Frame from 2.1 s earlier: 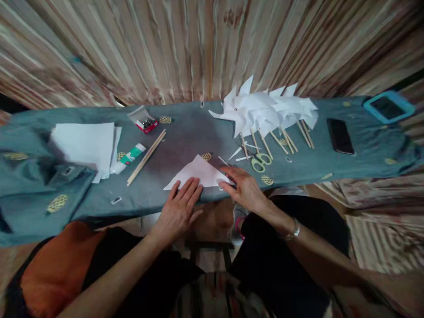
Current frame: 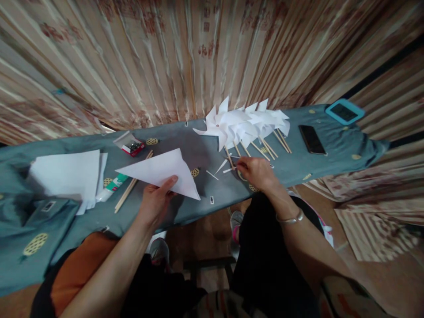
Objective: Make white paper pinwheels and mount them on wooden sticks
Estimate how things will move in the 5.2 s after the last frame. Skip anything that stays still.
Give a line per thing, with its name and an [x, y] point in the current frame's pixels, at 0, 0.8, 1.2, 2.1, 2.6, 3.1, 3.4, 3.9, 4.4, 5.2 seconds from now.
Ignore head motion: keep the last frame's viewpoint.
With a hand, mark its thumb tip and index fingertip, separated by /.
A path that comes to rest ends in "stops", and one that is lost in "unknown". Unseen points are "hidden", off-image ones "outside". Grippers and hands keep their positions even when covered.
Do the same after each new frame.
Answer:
white square paper sheet with diagonal creases: [166, 170] [156, 165] [124, 153] [140, 160] [141, 160] [141, 161] [141, 160] [148, 162] [151, 162] [164, 168]
scissors with pale green handles: [244, 172] [242, 204] [191, 184] [183, 193] [184, 193] [185, 191] [185, 191] [186, 191] [185, 190] [189, 187]
left hand: [179, 176]/[174, 175] [174, 173]/[165, 169] [144, 160]/[134, 157] [156, 166]/[149, 164] [158, 166]/[150, 165] [158, 167]/[149, 165] [157, 167]/[146, 165] [164, 169]/[155, 166] [167, 171]/[160, 164] [179, 176]/[174, 172]
right hand: [238, 167]/[235, 168] [250, 213]/[247, 204] [206, 191]/[200, 185] [191, 201]/[182, 195] [190, 202]/[183, 194] [190, 204]/[184, 193] [189, 205]/[184, 194] [189, 205]/[185, 193] [188, 204]/[185, 195] [189, 204]/[195, 199]

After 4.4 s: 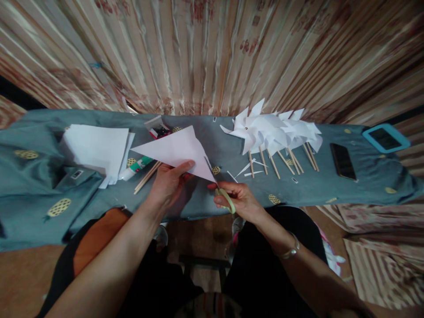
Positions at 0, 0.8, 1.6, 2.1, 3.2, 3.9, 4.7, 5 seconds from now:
white square paper sheet with diagonal creases: [182, 150] [193, 158] [201, 163] [202, 164] [201, 163] [206, 168] stops
scissors with pale green handles: [218, 186] [223, 185] [229, 188] [230, 189] stops
left hand: [196, 162]/[189, 154] [206, 170]/[201, 164] [214, 176]/[208, 171] [216, 177]/[210, 171] [212, 175]/[208, 170] [218, 181]/[212, 176] stops
right hand: [213, 201]/[207, 190] [214, 201]/[217, 197] [216, 201]/[214, 191] [217, 202]/[217, 195] stops

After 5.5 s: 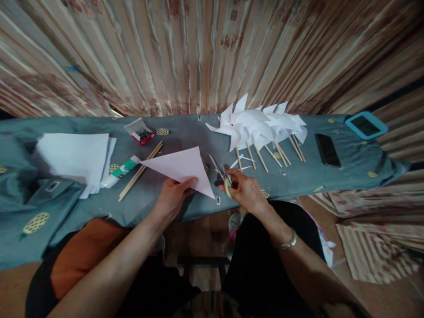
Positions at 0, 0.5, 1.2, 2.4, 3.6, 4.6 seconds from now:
white square paper sheet with diagonal creases: [185, 168] [182, 169] [176, 168] [191, 179] [188, 178] [186, 174]
scissors with pale green handles: [223, 176] [222, 179] [230, 172] [244, 170] [244, 170] [235, 170]
left hand: [200, 178]/[194, 173] [196, 180]/[191, 173] [194, 181]/[187, 175] [191, 175]/[186, 170] [191, 175]/[186, 170] [185, 171]/[181, 164]
right hand: [220, 186]/[224, 174] [212, 183]/[210, 182] [234, 180]/[236, 173] [212, 174]/[212, 183] [206, 181]/[208, 188] [240, 179]/[240, 166]

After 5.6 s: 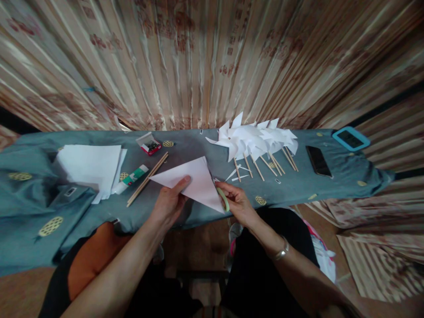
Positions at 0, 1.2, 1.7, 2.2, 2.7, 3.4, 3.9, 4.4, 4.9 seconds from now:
white square paper sheet with diagonal creases: [194, 180] [197, 184] [197, 184] [193, 182] [192, 180] [199, 184] [205, 180] [202, 193] [199, 195]
scissors with pale green handles: [218, 189] [219, 190] [219, 191] [230, 179] [240, 178] [243, 180] stops
left hand: [190, 178]/[187, 169] [195, 181]/[192, 172] [195, 180]/[192, 172] [190, 179]/[187, 172] [187, 178]/[187, 173] [189, 176]/[192, 176] [203, 195]/[206, 172] [185, 211]/[191, 212] [186, 214]/[194, 211]
right hand: [214, 197]/[208, 187] [216, 195]/[208, 184] [215, 194]/[206, 185] [230, 186]/[234, 174] [248, 181]/[244, 178] [217, 181]/[211, 187] [215, 183]/[212, 173] [222, 192]/[209, 183] [216, 212]/[206, 211]

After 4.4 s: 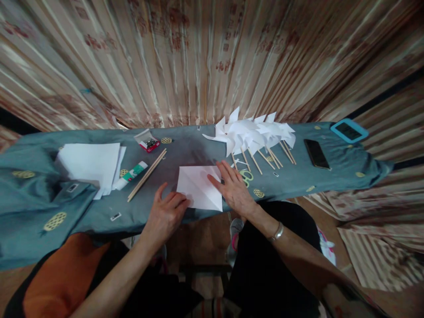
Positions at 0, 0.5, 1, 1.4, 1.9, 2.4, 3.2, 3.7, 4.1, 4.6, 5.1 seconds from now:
white square paper sheet with diagonal creases: [200, 187] [197, 190] [193, 187] [187, 186] [186, 187] [186, 187] [189, 186] [193, 184] [193, 186] [189, 188] [189, 192]
left hand: [184, 204]/[190, 205] [186, 208]/[193, 205] [183, 206]/[182, 188] [193, 212]/[201, 196] [200, 219]/[200, 196] [200, 219]/[199, 195] [197, 218]/[198, 195] [192, 218]/[197, 197] [176, 232]/[178, 209] [171, 239]/[170, 215] [169, 238]/[171, 214]
right hand: [220, 186]/[207, 177] [214, 205]/[205, 205] [200, 181]/[198, 183] [195, 177]/[194, 177] [194, 177]/[193, 177] [193, 176]/[194, 177] [196, 187]/[199, 167] [212, 181]/[218, 163] [222, 178]/[225, 163] [229, 174]/[225, 161] [204, 183]/[200, 182]

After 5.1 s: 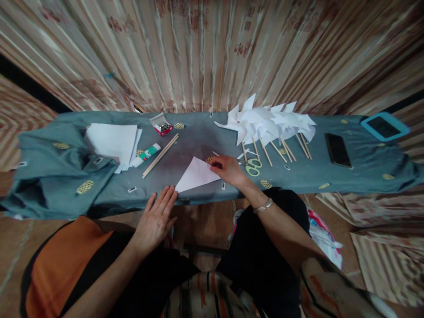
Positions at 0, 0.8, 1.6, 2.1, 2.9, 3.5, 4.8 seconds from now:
white square paper sheet with diagonal creases: [196, 175] [201, 167] [211, 161] [211, 155] [196, 140] [188, 133] [193, 137]
scissors with pale green handles: [249, 163] [249, 163] [249, 163] [249, 163] [247, 162] [248, 170] [225, 178]
left hand: [176, 214]/[179, 192] [167, 177]/[170, 172] [202, 172]/[201, 176] [199, 160]/[198, 158] [189, 147]/[185, 145] [181, 140]/[176, 137] [185, 143]/[181, 140]
right hand: [211, 168]/[208, 166] [219, 167]/[217, 163] [222, 166]/[220, 154] [221, 154]/[224, 142] [251, 163]/[248, 162] [256, 176]/[252, 168] [222, 184]/[214, 177]

